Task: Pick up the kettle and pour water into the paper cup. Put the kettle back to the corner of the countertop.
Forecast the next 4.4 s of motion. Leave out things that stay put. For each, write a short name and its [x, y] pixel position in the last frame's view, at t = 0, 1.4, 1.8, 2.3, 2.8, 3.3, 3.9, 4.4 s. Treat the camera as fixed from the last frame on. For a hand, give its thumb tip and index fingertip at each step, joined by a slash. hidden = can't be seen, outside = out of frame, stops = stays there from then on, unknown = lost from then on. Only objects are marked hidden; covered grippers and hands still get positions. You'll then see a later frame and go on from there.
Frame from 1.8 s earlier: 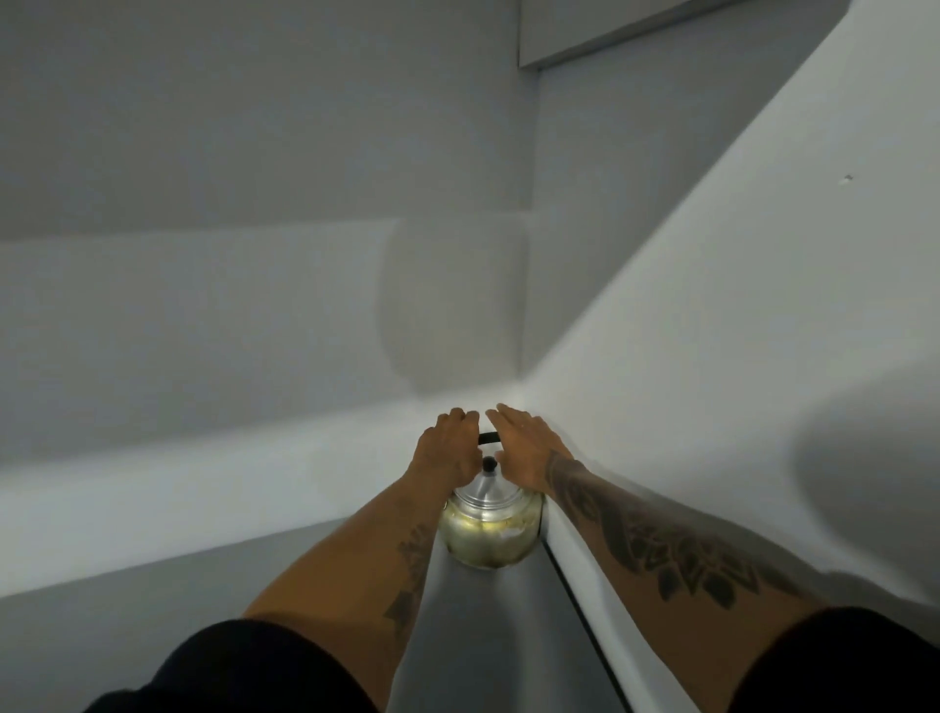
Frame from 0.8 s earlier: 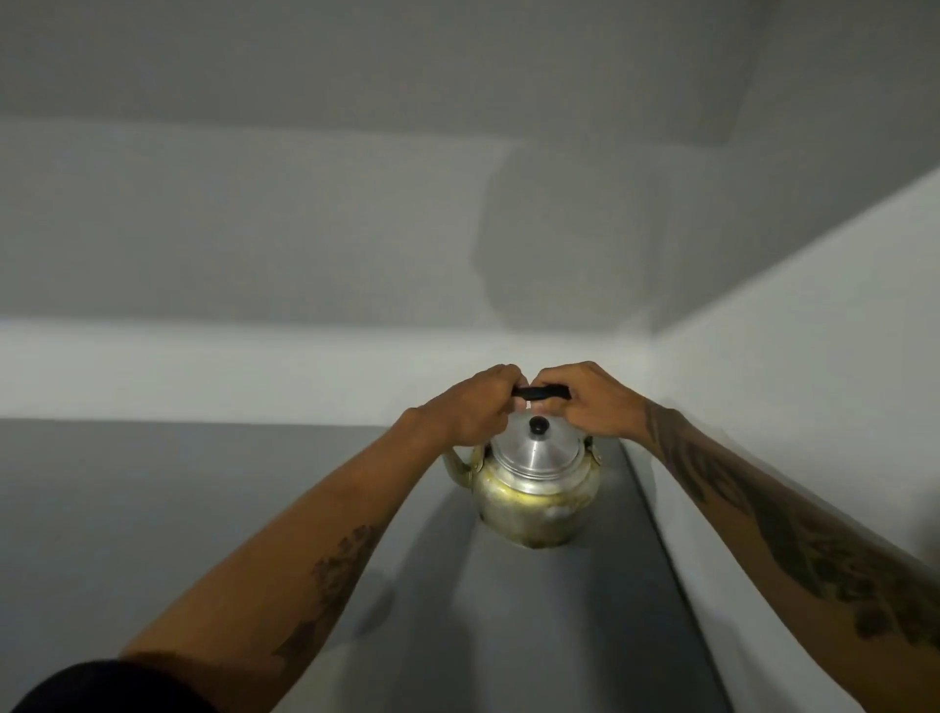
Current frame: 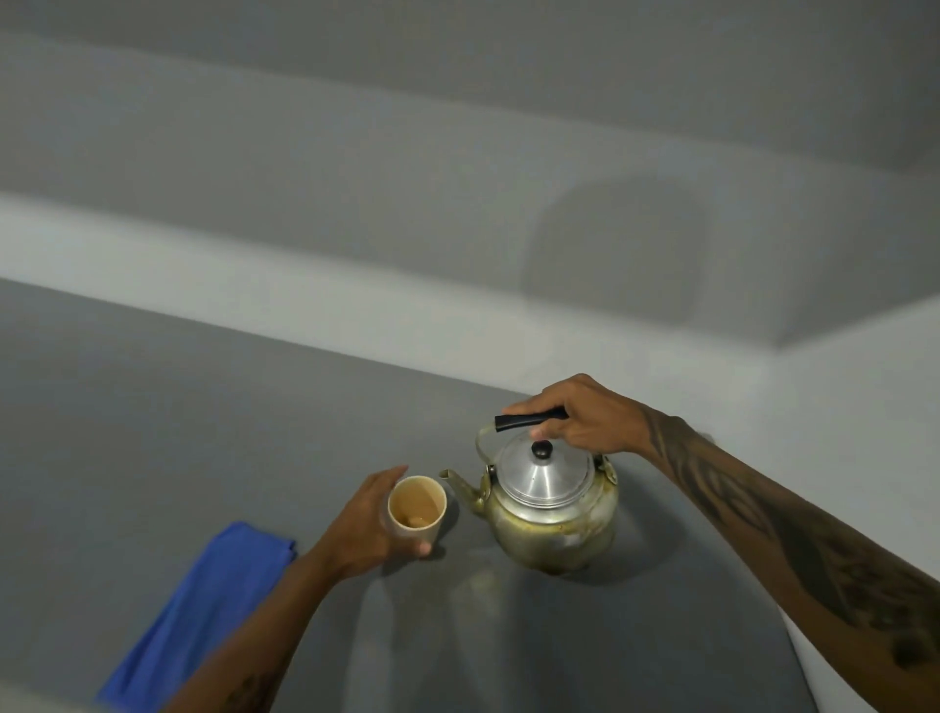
metal kettle with black handle: [549, 507] [560, 504] [563, 503] [569, 507] [577, 507] [580, 509] [553, 528] [576, 523]
left hand: [433, 551]/[407, 470] [433, 547]/[425, 491] [434, 548]/[425, 490] [434, 551]/[426, 493] [433, 549]/[425, 492] [434, 548]/[427, 493] [433, 551]/[425, 492] [518, 454]/[521, 395]
right hand: [532, 430]/[505, 408] [509, 424]/[477, 413] [508, 422]/[477, 413] [511, 424]/[479, 416] [515, 422]/[485, 413] [519, 421]/[488, 411] [541, 437]/[531, 430] [577, 432]/[578, 429]

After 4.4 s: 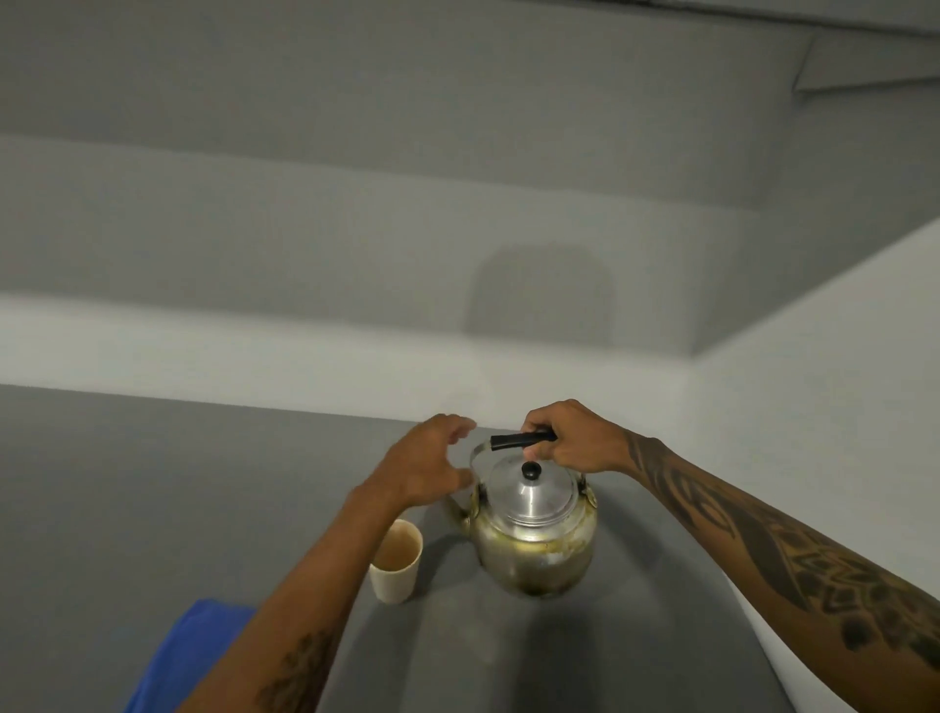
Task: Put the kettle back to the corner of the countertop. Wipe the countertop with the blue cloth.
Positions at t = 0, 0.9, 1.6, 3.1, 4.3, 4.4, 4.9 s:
metal kettle with black handle: [535, 531] [619, 486] [631, 468] [643, 446] stops
folded blue cloth: [179, 662] [179, 662] [179, 662] [179, 662] outside outside [175, 692]
left hand: [476, 479]/[473, 425] [636, 410]/[627, 406] [653, 402]/[644, 396] [513, 443]/[497, 399] outside outside outside
right hand: [527, 450]/[527, 448] [644, 409]/[660, 406] [661, 401]/[659, 396] [535, 424]/[532, 392] [192, 653]/[227, 636] [196, 653]/[212, 656] [185, 650]/[173, 638]

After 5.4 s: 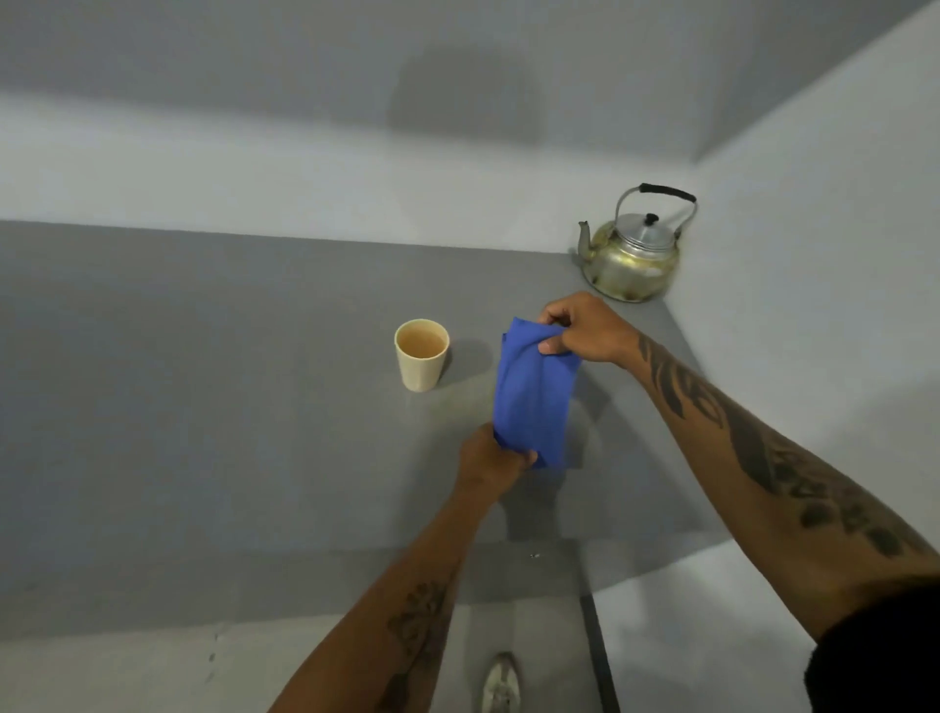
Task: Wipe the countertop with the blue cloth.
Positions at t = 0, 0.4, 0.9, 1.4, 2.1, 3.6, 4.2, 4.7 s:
folded blue cloth: [535, 394] [545, 417] [527, 418] [479, 454] [447, 452] [471, 463] [482, 404] [492, 401]
left hand: [537, 455]/[518, 447] [537, 458]/[517, 448] [353, 429]/[343, 406] [345, 434]/[334, 407] stops
right hand: [547, 352]/[544, 343] [551, 369]/[546, 357] [507, 403]/[528, 386] [475, 445]/[475, 414] [436, 449]/[442, 415] [465, 459]/[468, 422] [469, 398]/[480, 368] [479, 401]/[485, 372]

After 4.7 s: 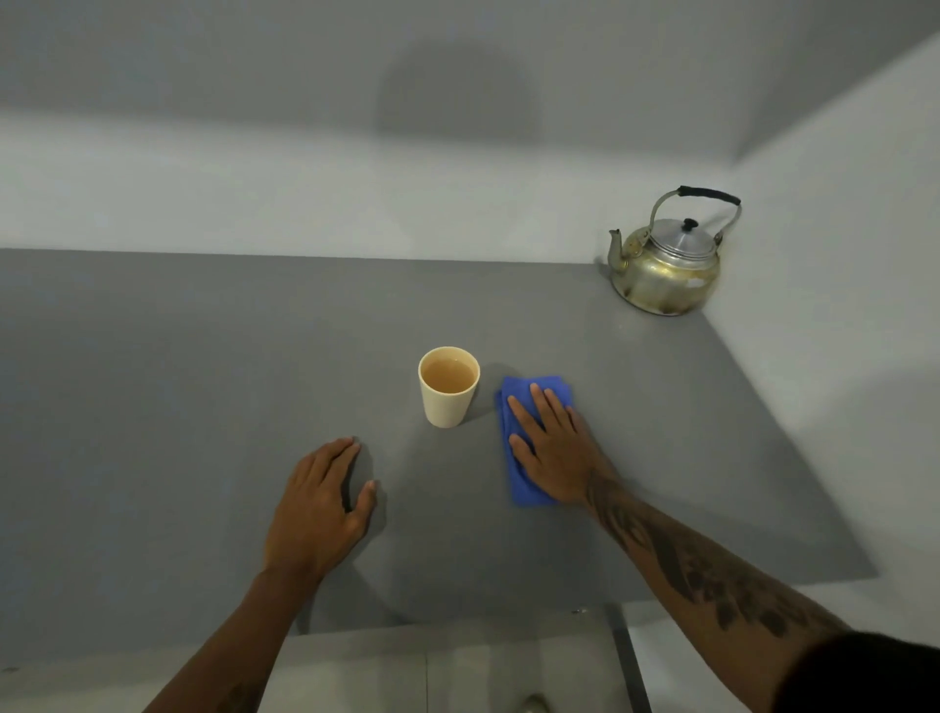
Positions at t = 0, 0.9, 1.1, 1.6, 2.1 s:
folded blue cloth: [533, 440] [547, 424] [552, 420] [482, 428] [308, 503]
left hand: [371, 481]/[352, 447] [557, 449]/[529, 423] [561, 450]/[501, 406] [491, 476]/[472, 467] [321, 560]/[282, 544]
right hand: [516, 438]/[519, 402] [539, 387]/[545, 378] [551, 386]/[547, 371] [489, 389]/[477, 368] [314, 442]/[302, 422]

